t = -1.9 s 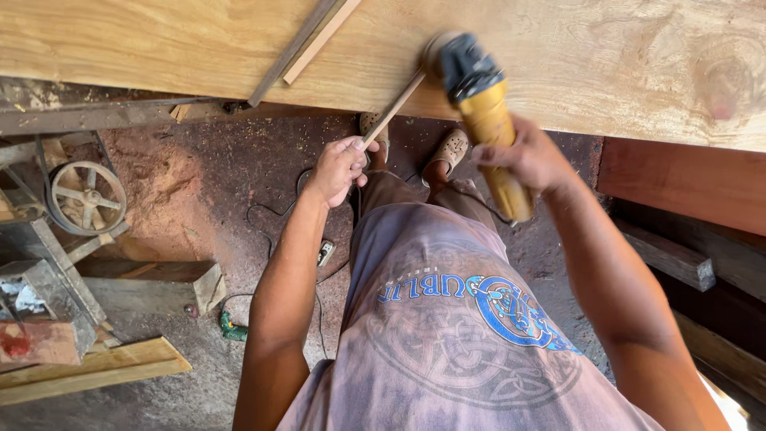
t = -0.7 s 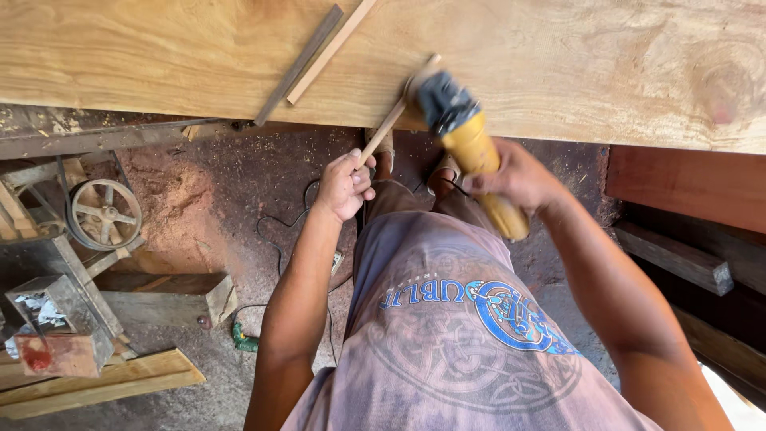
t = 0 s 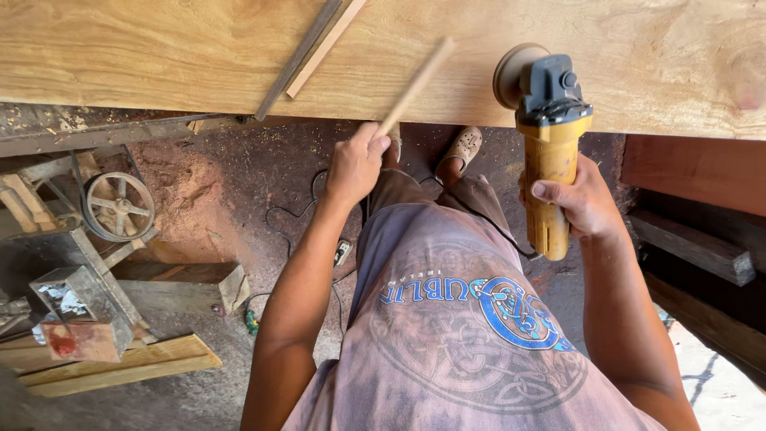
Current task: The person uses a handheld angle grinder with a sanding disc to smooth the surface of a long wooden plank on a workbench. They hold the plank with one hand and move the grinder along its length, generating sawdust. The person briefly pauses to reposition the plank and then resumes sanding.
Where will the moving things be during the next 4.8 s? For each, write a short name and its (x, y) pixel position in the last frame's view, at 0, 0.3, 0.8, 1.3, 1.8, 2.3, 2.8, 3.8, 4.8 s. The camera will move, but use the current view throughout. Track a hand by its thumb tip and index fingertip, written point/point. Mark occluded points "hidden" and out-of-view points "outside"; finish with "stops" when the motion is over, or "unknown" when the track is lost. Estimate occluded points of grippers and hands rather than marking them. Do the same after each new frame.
yellow angle grinder: (549, 146) (535, 161) (491, 165) (500, 157) (480, 168) (466, 175) (475, 169) (482, 166) (611, 177)
thin light wooden stick: (413, 91) (425, 126) (417, 134) (420, 120) (414, 122) (414, 118) (411, 122) (409, 131) (423, 75)
left hand: (383, 142)/(380, 137) (390, 165)/(388, 148) (393, 169)/(388, 148) (388, 165)/(388, 147) (386, 156)/(389, 154) (385, 156)/(384, 149) (379, 154)/(387, 168) (379, 169)/(379, 152) (429, 24)/(433, 7)
right hand: (536, 189)/(534, 163) (523, 201)/(521, 170) (481, 207)/(479, 172) (485, 203)/(485, 170) (478, 207)/(476, 167) (470, 214)/(467, 176) (471, 209)/(467, 169) (476, 206)/(473, 175) (591, 213)/(580, 183)

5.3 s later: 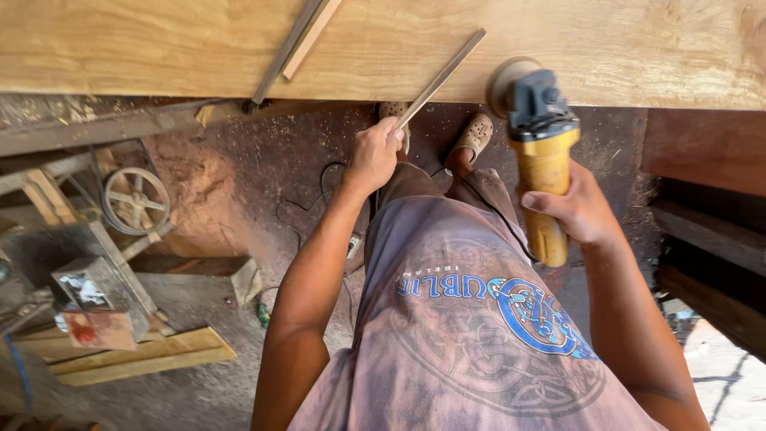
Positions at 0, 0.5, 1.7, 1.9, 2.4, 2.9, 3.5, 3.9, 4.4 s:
yellow angle grinder: (541, 160) (478, 156) (470, 150) (512, 114) (496, 125) (491, 128) (471, 150) (517, 104) (502, 111)
left hand: (400, 127)/(400, 122) (401, 131)/(398, 117) (402, 133)/(398, 115) (403, 133)/(399, 116) (403, 132)/(399, 118) (402, 131)/(398, 117) (403, 130)/(401, 133) stops
right hand: (527, 200)/(528, 171) (471, 197)/(467, 162) (466, 191)/(464, 157) (494, 150)/(500, 130) (482, 160)/(488, 137) (479, 165)/(483, 137) (465, 192)/(463, 156) (497, 141)/(505, 123) (488, 145)/(494, 127)

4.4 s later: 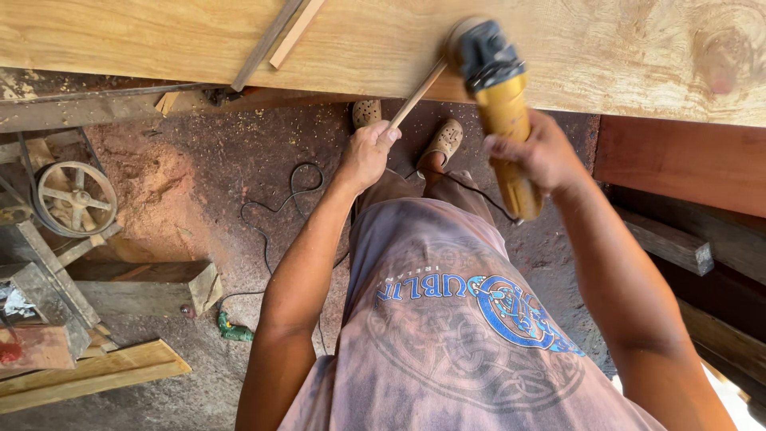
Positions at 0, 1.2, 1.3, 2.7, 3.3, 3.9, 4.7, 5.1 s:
yellow angle grinder: (502, 111) (528, 83) (559, 111) (496, 119) (483, 125) (490, 140) (500, 142) (465, 139)
thin light wooden stick: (429, 83) (437, 55) (430, 82) (423, 80) (418, 81) (418, 92) (431, 58) (434, 53)
left hand: (395, 128)/(396, 133) (392, 119)/(386, 118) (394, 116)/(390, 114) (393, 121)/(390, 113) (390, 123)/(396, 131) (386, 122)/(396, 134) (390, 112)/(388, 105) (394, 110)/(392, 106)
right hand: (487, 144)/(491, 127) (507, 128)/(518, 111) (540, 132)/(537, 111) (483, 159)/(479, 130) (479, 161)/(477, 129) (486, 165)/(478, 125) (494, 181)/(488, 148) (462, 177)/(457, 144)

